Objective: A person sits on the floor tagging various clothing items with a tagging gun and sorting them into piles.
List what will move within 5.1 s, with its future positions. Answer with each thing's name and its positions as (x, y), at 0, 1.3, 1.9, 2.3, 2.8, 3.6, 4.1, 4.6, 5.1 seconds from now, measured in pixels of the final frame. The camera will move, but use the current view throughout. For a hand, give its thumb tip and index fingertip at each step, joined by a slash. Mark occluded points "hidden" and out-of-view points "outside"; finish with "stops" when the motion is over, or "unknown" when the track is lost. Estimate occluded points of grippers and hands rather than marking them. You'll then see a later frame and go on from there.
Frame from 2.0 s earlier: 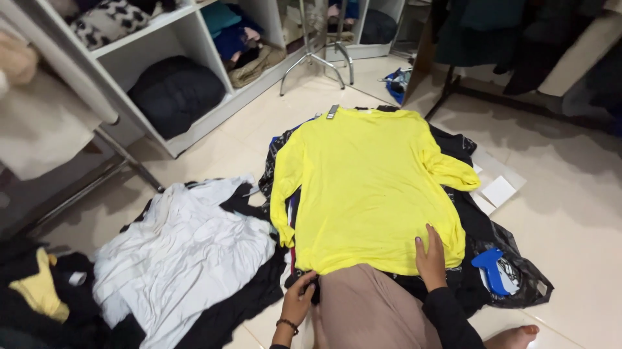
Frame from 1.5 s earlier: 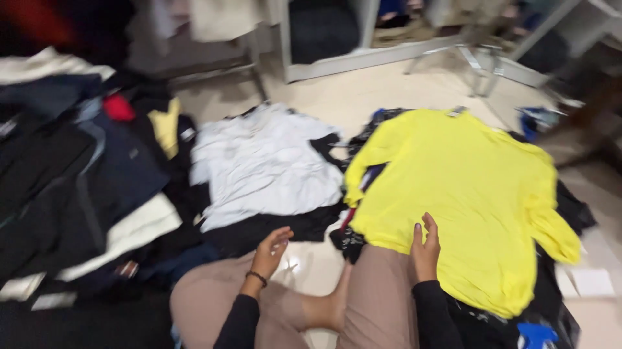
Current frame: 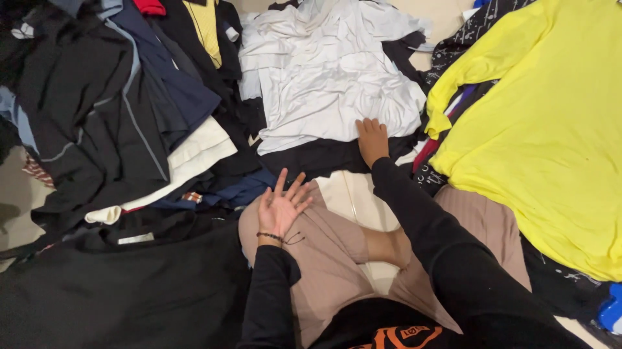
white long-sleeve shirt: (330, 82) (333, 125) (334, 168) (340, 179) (340, 199) (343, 206) (343, 219) (329, 218) (325, 219)
left hand: (269, 186)/(284, 169) (330, 188)/(311, 176) (364, 267)/(375, 264) (328, 186)/(324, 193) (306, 183)/(327, 177) (272, 204)/(263, 189) (253, 210)/(264, 188) (289, 214)/(294, 190) (309, 220)/(307, 192)
right hand: (361, 134)/(357, 120) (368, 240)/(370, 233) (356, 178)/(368, 171) (352, 214)/(344, 195) (365, 238)/(364, 234) (439, 187)/(435, 183) (467, 222)/(470, 228) (353, 224)/(346, 208) (353, 214)/(350, 207)

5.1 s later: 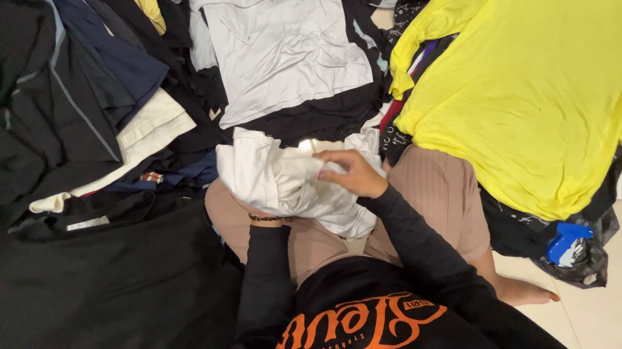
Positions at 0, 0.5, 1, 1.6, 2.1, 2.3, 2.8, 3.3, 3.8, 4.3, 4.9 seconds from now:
white long-sleeve shirt: (296, 184) (329, 185) (334, 190) (336, 192) (340, 182) (341, 182) (344, 178) (349, 177) (369, 179) (432, 224) (449, 199)
left hand: (278, 185)/(276, 157) (281, 173)/(279, 138) (316, 174)/(310, 183) (319, 170)/(300, 176) (295, 178)/(292, 182) (284, 169)/(293, 168) (281, 180)/(302, 161) (289, 172)/(299, 165) (338, 151)/(343, 146) (469, 160)/(473, 156) (523, 212)/(533, 214)
right hand: (319, 175)/(317, 169) (351, 157)/(337, 162) (354, 146)/(332, 145) (345, 166)/(343, 152) (398, 126)/(389, 130) (401, 120)/(393, 125) (421, 109)/(413, 113) (423, 108)/(418, 113) (490, 142)/(485, 128) outside (619, 299)/outside

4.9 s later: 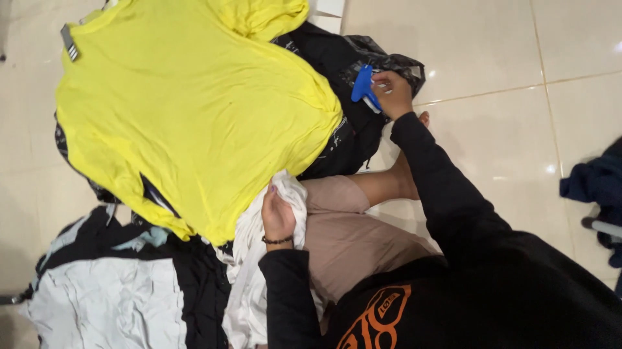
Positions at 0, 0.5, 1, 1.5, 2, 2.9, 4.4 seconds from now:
white long-sleeve shirt: (255, 267) (257, 258) (257, 259) (256, 261) (252, 267) outside outside
blue tagging gun: (364, 85) (364, 79) (408, 52) (372, 70) (412, 40) (252, 225) (226, 275)
black-and-white striped hang tag: hidden hidden hidden hidden (359, 69) (196, 277) outside
left hand: (276, 187)/(279, 175) (279, 184)/(280, 169) (278, 184)/(281, 169) (277, 185)/(278, 170) (270, 191)/(270, 175) (203, 296)/(193, 297) outside
right hand: (372, 87)/(372, 77) (367, 92)/(376, 73) (395, 58)/(398, 52) (374, 83)/(379, 63) (380, 58)/(389, 38) (204, 274)/(196, 252) outside

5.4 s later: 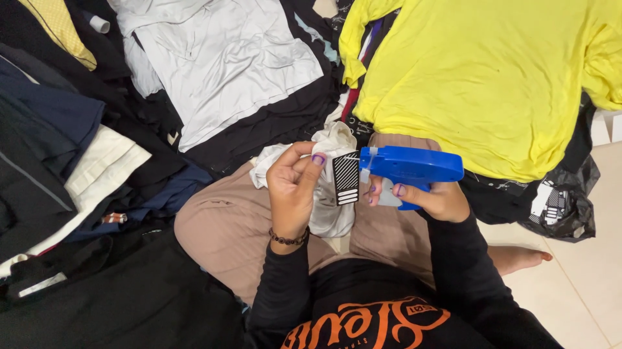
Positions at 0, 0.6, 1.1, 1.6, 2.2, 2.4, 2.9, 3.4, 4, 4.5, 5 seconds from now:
white long-sleeve shirt: (323, 184) (319, 191) (323, 193) (324, 193) (325, 199) (324, 199) (322, 202) (323, 204) (316, 208) (310, 213) (309, 218)
blue tagging gun: (411, 168) (400, 158) (400, 157) (396, 157) (392, 158) (393, 158) (396, 161) (387, 172) (391, 166) (395, 173) (388, 179)
left hand: (319, 157)/(322, 148) (312, 152)/(315, 144) (314, 152)/(318, 146) (321, 156)/(323, 147) (327, 157)/(326, 154) (326, 159)/(323, 155) (332, 159)/(328, 156) (330, 158)/(328, 154) (323, 168)/(322, 157) (337, 179)/(327, 177) (333, 185)/(324, 183)
right hand: (379, 191)/(376, 187) (392, 179)/(377, 160) (397, 182)/(376, 165) (392, 179)/(369, 161) (391, 177)/(361, 175) (385, 184)/(372, 170) (380, 188)/(380, 179) (359, 191)/(356, 185) (370, 192)/(375, 188) (365, 201)/(364, 196) (363, 201)/(368, 208)

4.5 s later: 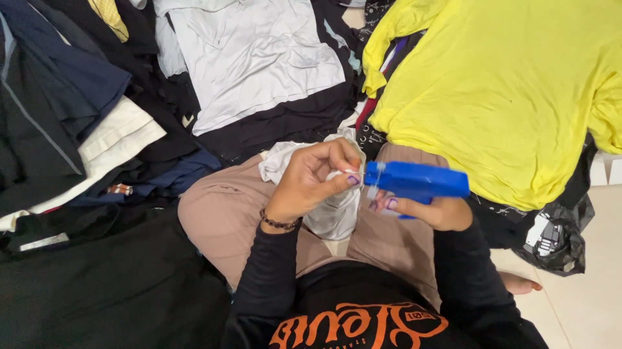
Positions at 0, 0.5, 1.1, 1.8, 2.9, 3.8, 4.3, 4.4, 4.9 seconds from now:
white long-sleeve shirt: (328, 206) (328, 209) (329, 202) (330, 207) (326, 206) (328, 208) (321, 193) (323, 193) (324, 204)
blue tagging gun: (416, 182) (409, 186) (408, 179) (410, 180) (411, 181) (405, 180) (406, 204) (408, 201) (400, 187)
black-and-white striped hang tag: hidden hidden hidden hidden hidden hidden (353, 214) (354, 218) (349, 201)
left hand: (361, 177)/(352, 174) (357, 182)/(348, 179) (350, 168)/(346, 161) (360, 171)/(354, 167) (356, 172)/(352, 168) (352, 179)/(348, 174) (355, 206)/(346, 197) (359, 206)/(352, 193) (347, 183)/(341, 176)
right hand: (383, 204)/(382, 199) (382, 203)/(385, 211) (386, 202)/(391, 198) (371, 197)/(375, 192) (378, 200)/(378, 199) (375, 203)/(385, 202) (370, 209)/(381, 218) (364, 215)/(381, 219) (362, 206)/(368, 204)

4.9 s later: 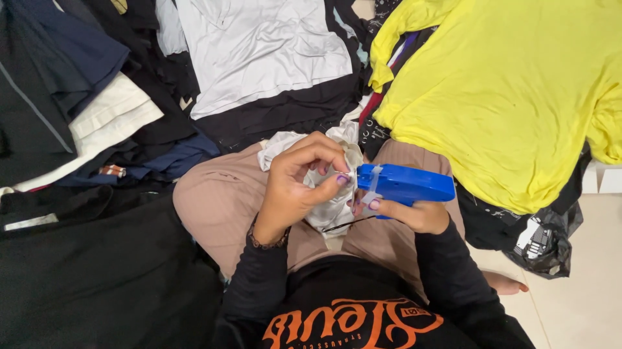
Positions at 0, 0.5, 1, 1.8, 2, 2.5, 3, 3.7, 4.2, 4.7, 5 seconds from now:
white long-sleeve shirt: (328, 199) (326, 205) (323, 204) (325, 199) (325, 199) (325, 199) (322, 196) (322, 197) (321, 197) (318, 186) (321, 185)
blue tagging gun: (405, 186) (403, 190) (390, 198) (387, 180) (388, 182) (381, 171) (372, 165) (367, 156) (362, 156) (380, 166) (386, 157)
black-and-white striped hang tag: (353, 198) (354, 195) (342, 194) (339, 185) (338, 183) (336, 178) (329, 175) (328, 171) (318, 168) (284, 142) (287, 144)
left hand: (354, 178)/(348, 171) (351, 180)/(347, 176) (341, 186)/(339, 180) (344, 165)/(337, 165) (347, 166)/(337, 166) (336, 153)/(334, 149) (315, 142)/(317, 142) (331, 149)/(313, 130) (313, 141)/(306, 139) (272, 130)/(265, 137) (277, 130)/(265, 131)
right hand: (366, 203)/(371, 202) (362, 198)/(375, 206) (367, 198)/(367, 208) (351, 192)/(359, 203) (351, 194)/(359, 205) (341, 181)/(341, 184) (329, 180)/(333, 174) (330, 175)/(334, 163) (321, 175)/(327, 163) (332, 178)/(338, 170) (342, 168)/(349, 147)

